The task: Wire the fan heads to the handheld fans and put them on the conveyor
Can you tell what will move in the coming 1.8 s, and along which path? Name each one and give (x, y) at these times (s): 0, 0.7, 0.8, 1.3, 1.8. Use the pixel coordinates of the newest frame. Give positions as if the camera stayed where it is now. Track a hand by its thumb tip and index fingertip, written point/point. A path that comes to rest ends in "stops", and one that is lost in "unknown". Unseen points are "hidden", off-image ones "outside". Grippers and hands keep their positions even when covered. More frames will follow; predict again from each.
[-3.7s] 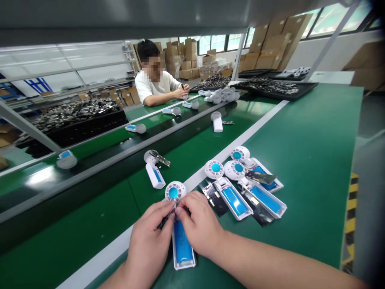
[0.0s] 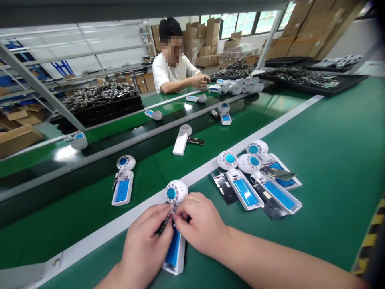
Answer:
white handheld fan with blue battery: (175, 229) (177, 230) (177, 229) (130, 176) (115, 151)
white handheld fan with blue battery: (182, 140) (182, 140) (182, 140) (182, 140) (154, 161)
left hand: (171, 217)/(177, 211) (169, 221)/(179, 209) (169, 221)/(179, 209) (124, 171)/(120, 162) (158, 164)/(157, 162)
right hand: (178, 214)/(180, 220) (177, 214)/(180, 222) (177, 213)/(179, 220) (177, 208)/(177, 201) (191, 187)/(187, 184)

